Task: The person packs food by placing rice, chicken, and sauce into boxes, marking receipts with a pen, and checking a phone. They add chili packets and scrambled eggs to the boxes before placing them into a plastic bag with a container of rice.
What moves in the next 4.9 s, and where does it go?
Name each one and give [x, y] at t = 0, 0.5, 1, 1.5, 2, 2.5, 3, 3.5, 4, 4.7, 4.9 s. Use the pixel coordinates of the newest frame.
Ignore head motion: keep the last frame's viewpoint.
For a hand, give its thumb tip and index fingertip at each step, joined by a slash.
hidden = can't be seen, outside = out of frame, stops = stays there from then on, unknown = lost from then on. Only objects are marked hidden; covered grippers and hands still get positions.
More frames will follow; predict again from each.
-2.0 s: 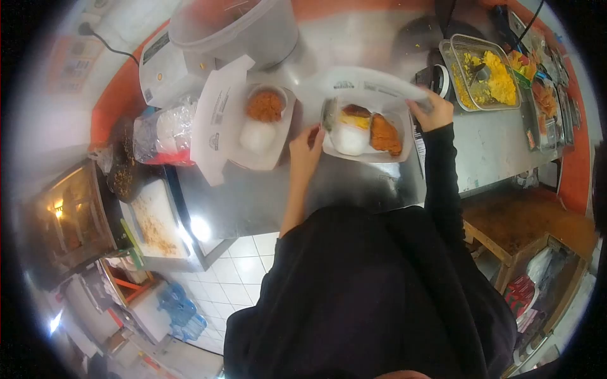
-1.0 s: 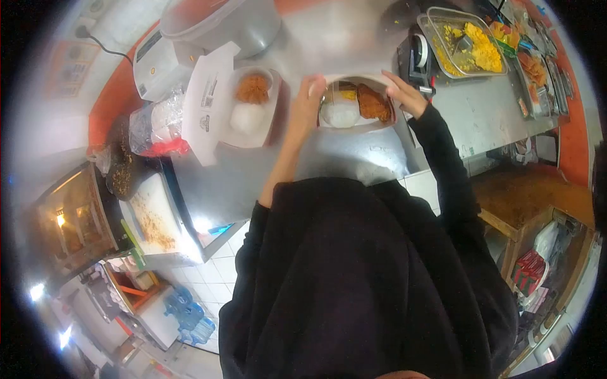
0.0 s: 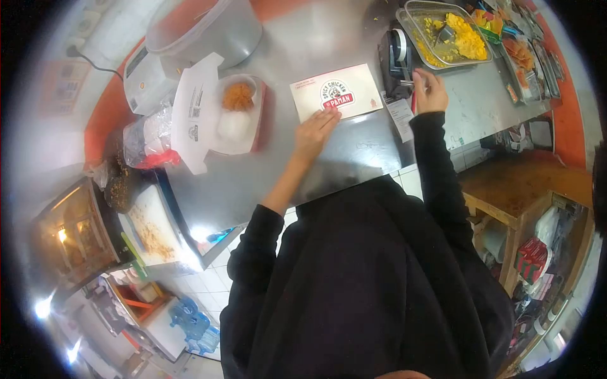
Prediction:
red and white chicken meal box: [336, 94] [336, 94] [336, 94] [336, 94] [336, 94] [336, 94] [330, 94] [362, 135] [495, 138] [497, 113] [497, 113]
white paper receipt: [401, 119] [401, 119] [401, 119] [401, 119] [401, 119] [407, 120] [343, 91] [359, 136] [493, 130] [504, 121] [504, 121]
left hand: [333, 122]/[338, 112] [335, 120]/[338, 114] [335, 122]/[333, 116] [342, 118]/[340, 114] [381, 143]/[376, 131] [416, 131]/[412, 128] [341, 100]/[315, 72] [353, 163]/[344, 124] [487, 140]/[496, 122] [562, 262]/[564, 255] [564, 289]/[566, 284]
right hand: [416, 76]/[421, 74] [402, 97]/[400, 101] [340, 124]/[338, 114] [407, 88]/[416, 81] [403, 100]/[401, 103] [420, 115]/[426, 114] [349, 83]/[350, 58] [414, 204]/[423, 166] [446, 302]/[458, 296] [502, 314]/[509, 312] [502, 314]/[508, 309]

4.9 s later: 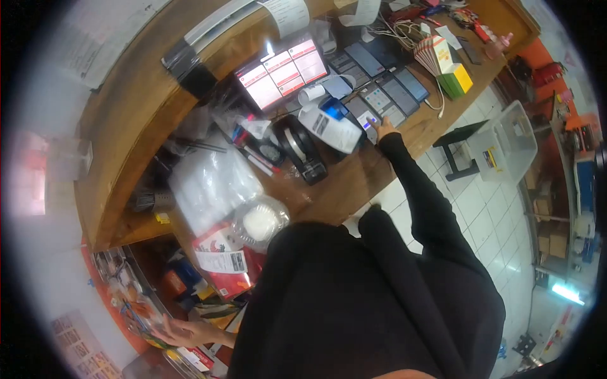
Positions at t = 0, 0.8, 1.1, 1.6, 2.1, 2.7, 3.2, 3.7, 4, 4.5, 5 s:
left hand: [168, 321]/[161, 315] [367, 319]/[356, 313] [382, 316]/[372, 312] [352, 283]/[343, 276] [360, 294]/[351, 286] [367, 340]/[361, 339] outside outside outside outside outside
right hand: [380, 135]/[368, 119] [340, 64]/[322, 62] [328, 67]/[324, 68] [384, 83]/[369, 80] [345, 79]/[331, 72] [389, 130]/[388, 127] [332, 342]/[329, 341] [245, 364]/[245, 362] outside outside outside

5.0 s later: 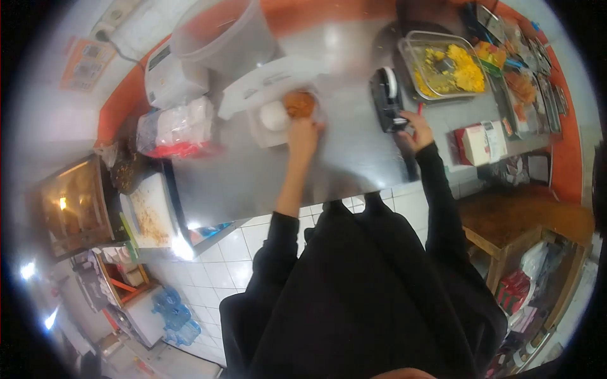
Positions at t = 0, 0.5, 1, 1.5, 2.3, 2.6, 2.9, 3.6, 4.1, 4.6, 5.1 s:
white paper receipt: hidden [338, 113] [380, 142] stops
yellow and brown sauce packets: hidden hidden hidden hidden hidden hidden [557, 104] [327, 98] [272, 132] stops
left hand: [318, 124]/[313, 123] [350, 128]/[339, 125] [389, 158]/[377, 146] [348, 171]/[348, 165] [493, 123]/[491, 114] [500, 120]/[498, 114] [507, 131]/[505, 128] [363, 180]/[362, 172] [216, 112]/[209, 107] [175, 66]/[179, 63] [202, 36]/[200, 34]
right hand: [401, 133]/[402, 115] [400, 125]/[401, 115] [390, 117]/[392, 109] [433, 131]/[435, 118] [549, 119]/[550, 123] [544, 114]/[543, 121] [562, 106]/[560, 105] [335, 93]/[332, 91] [243, 205]/[224, 180] [306, 211]/[294, 200] [429, 191]/[423, 185]

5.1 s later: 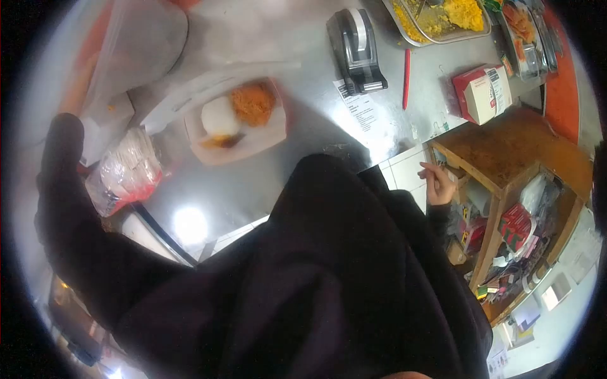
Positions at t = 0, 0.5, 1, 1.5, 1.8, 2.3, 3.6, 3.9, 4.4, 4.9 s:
red pen: [406, 80] [406, 80] [406, 80] [419, 101] [404, 125] [406, 122] [402, 125] [408, 135] [397, 136] [412, 92]
clear packet of green chili: hidden [112, 96] [164, 117] [195, 130] stops
left hand: [97, 62]/[95, 60] [101, 87]/[107, 83] [196, 124]/[191, 123] [329, 154]/[336, 138] [358, 152]/[364, 141] stops
right hand: [431, 171]/[424, 163] [430, 160]/[424, 152] [434, 104]/[431, 95] [403, 105]/[403, 105] [377, 115]/[379, 113] [385, 109]/[390, 110] [378, 115]/[382, 116] [386, 126]/[389, 126] [376, 129]/[379, 128] [414, 105]/[424, 94]

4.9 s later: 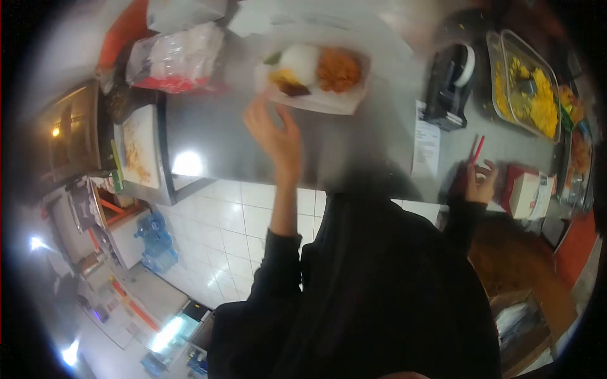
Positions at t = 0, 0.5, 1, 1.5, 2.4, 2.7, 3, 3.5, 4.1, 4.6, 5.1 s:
red and white chicken meal box: [315, 77] [315, 77] [313, 71] [325, 75] [322, 69] [321, 65] stops
white paper receipt: [427, 142] [427, 142] [427, 142] [427, 142] [427, 142] [427, 142] [427, 142] [427, 142] [427, 142] [418, 139] [330, 54]
clear packet of green chili: [272, 59] [307, 94] [305, 74] hidden hidden hidden hidden hidden hidden hidden hidden
left hand: [281, 106]/[273, 92] [287, 77]/[289, 70] [301, 64]/[285, 43] [273, 80]/[290, 66] [292, 96]/[292, 71] [300, 94]/[309, 86] [305, 94]/[317, 89] [309, 95]/[317, 90] [320, 93]/[321, 86] [417, 154]/[401, 123] [328, 73]/[336, 40]
right hand: [472, 165]/[485, 160] [425, 112]/[451, 96] [365, 45]/[381, 12] [363, 72]/[346, 54] [347, 100]/[336, 67] [354, 98]/[355, 76] [458, 111]/[452, 115] [428, 140]/[430, 140] [348, 107]/[366, 83] [439, 136]/[436, 133] [370, 57]/[373, 44]

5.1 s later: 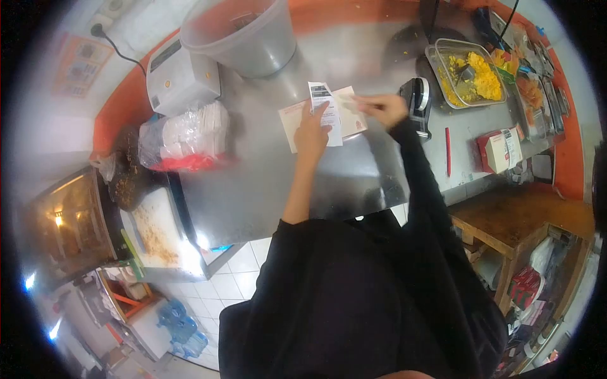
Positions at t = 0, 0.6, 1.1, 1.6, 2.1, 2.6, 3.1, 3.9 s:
red and white chicken meal box: [500, 151] [500, 151] [507, 143] [532, 118] hidden hidden hidden hidden
red and white chicken meal box: [322, 119] [395, 134] [518, 152] [533, 133] hidden hidden hidden hidden
white paper receipt: [326, 113] [407, 128] [530, 143] hidden hidden hidden hidden hidden
meal box with chicken and wrapped rice: hidden hidden hidden hidden hidden [210, 136] [210, 136] [229, 143]
meal box with chicken and wrapped rice: hidden hidden hidden hidden hidden [257, 138] [257, 138] [271, 146]
left hand: [329, 127]/[329, 101] [378, 159]/[388, 117] [503, 170]/[508, 150] [528, 124]/[533, 118] [522, 195]/[522, 189] [385, 269]/[383, 263] [218, 184]/[220, 181] [179, 164]/[178, 162]
right hand: [359, 108]/[356, 97] [499, 141]/[497, 115] [521, 139]/[530, 128] [536, 116]/[540, 107] [520, 122]/[525, 106] [430, 118]/[429, 113] [257, 162]/[258, 157] [235, 154]/[242, 150]

